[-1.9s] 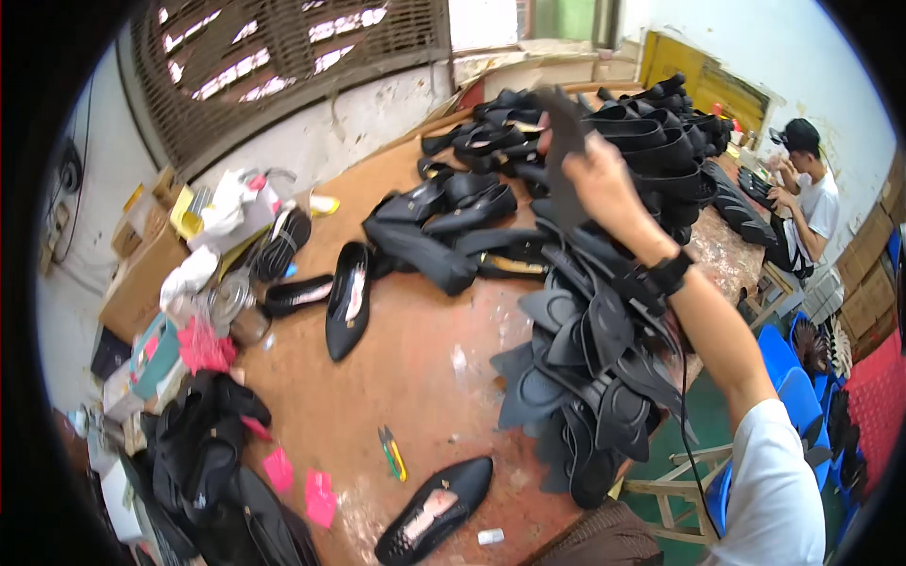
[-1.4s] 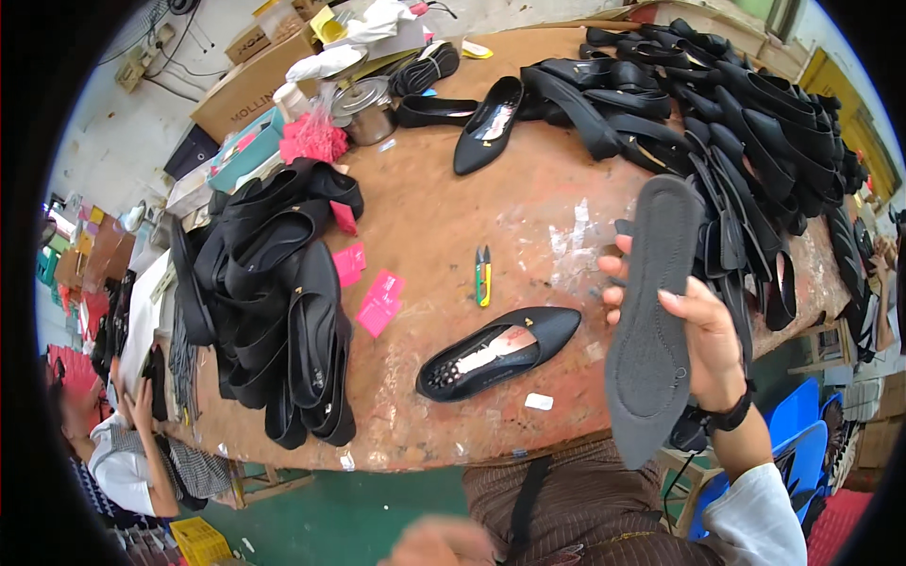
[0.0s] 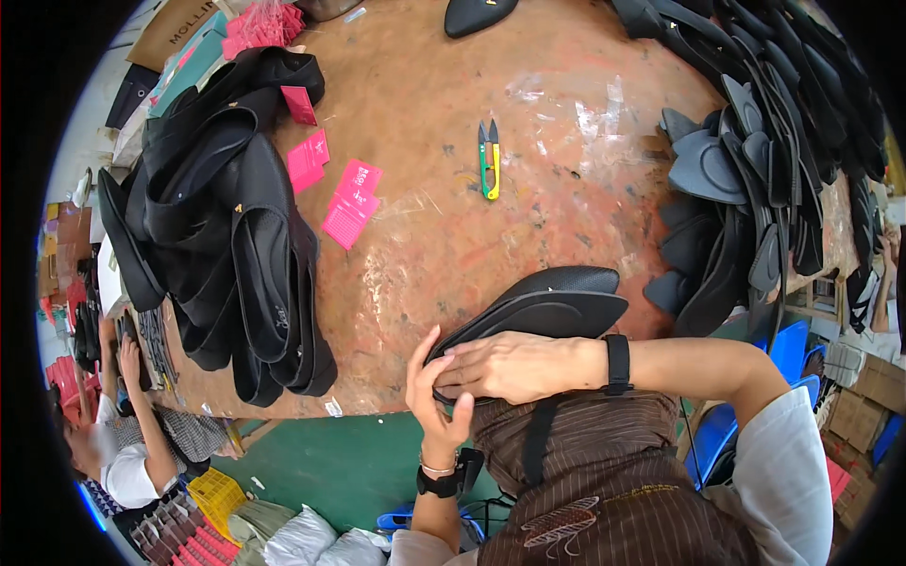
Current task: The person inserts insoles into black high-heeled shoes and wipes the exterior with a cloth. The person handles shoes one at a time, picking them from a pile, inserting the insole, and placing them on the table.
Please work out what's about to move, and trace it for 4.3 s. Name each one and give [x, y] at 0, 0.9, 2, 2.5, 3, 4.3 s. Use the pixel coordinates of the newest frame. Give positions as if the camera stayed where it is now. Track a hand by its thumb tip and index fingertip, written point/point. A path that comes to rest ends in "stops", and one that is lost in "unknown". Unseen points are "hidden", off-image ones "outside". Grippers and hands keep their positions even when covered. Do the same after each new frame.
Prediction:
black pointed shoe: [510, 320] [542, 274] [517, 267] [401, 257] [131, 188] hidden
dark grey insole: [538, 325] [567, 324] hidden hidden hidden hidden
black pointed shoe: [703, 46] [703, 46] [703, 46] [703, 46] [703, 46] [484, 107]
left hand: [472, 389]/[443, 352] [573, 396]/[559, 376] [578, 389]/[560, 366] [434, 423]/[415, 397] [110, 227]/[92, 219] [414, 170]/[433, 163]
right hand: [482, 397]/[447, 386] [572, 368]/[560, 345] [530, 287]/[530, 249] [726, 258]/[704, 228] [770, 119]/[773, 116] unknown

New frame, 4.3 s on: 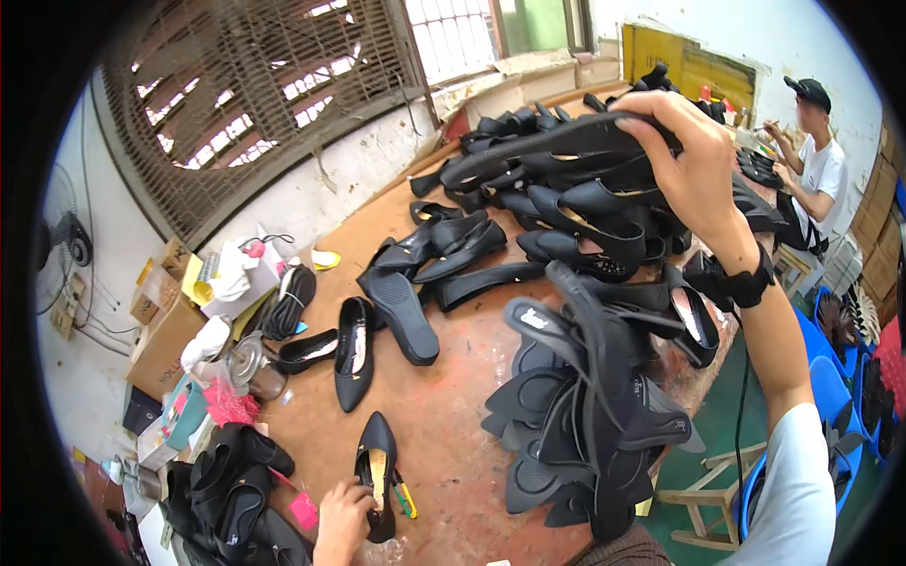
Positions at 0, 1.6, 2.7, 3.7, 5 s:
black pointed shoe: [377, 474] outside outside [459, 551] [468, 550]
dark grey insole: [559, 143] outside outside [493, 557] hidden
left hand: [365, 513]/[373, 506] outside outside outside outside
right hand: [629, 122]/[629, 105] outside outside [483, 549]/[449, 533] [461, 548]/[458, 536]

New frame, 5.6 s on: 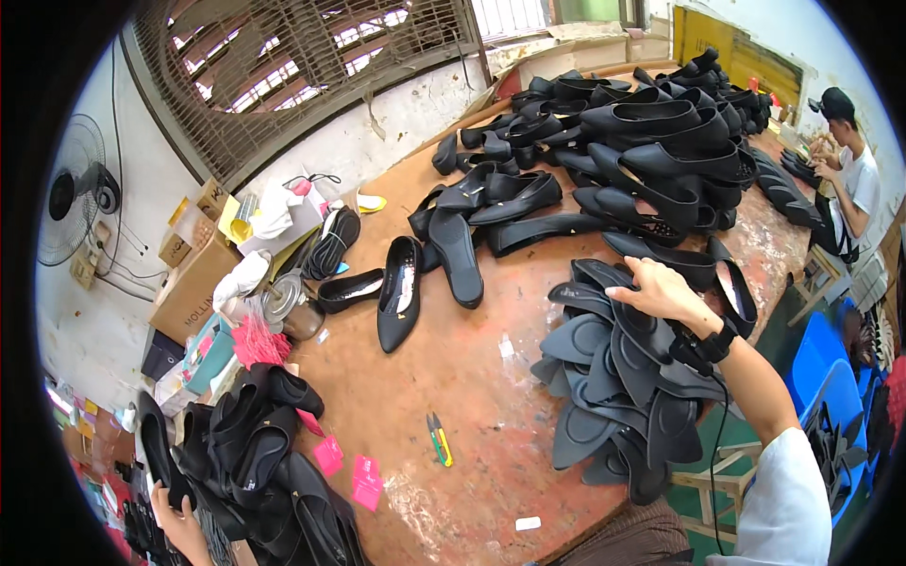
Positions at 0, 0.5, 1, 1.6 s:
black pointed shoe: [456, 258] [456, 258] [414, 326] [433, 470]
bunch of dark grey insoles: [637, 323] [638, 318] [627, 316] [572, 354]
left hand: [183, 506]/[163, 489] [461, 308]/[421, 272] [387, 360]/[408, 354] [567, 419]/[529, 388]
right hand: [612, 293]/[630, 264] [622, 308]/[644, 276] [614, 326]/[634, 277] [565, 356]/[543, 305]

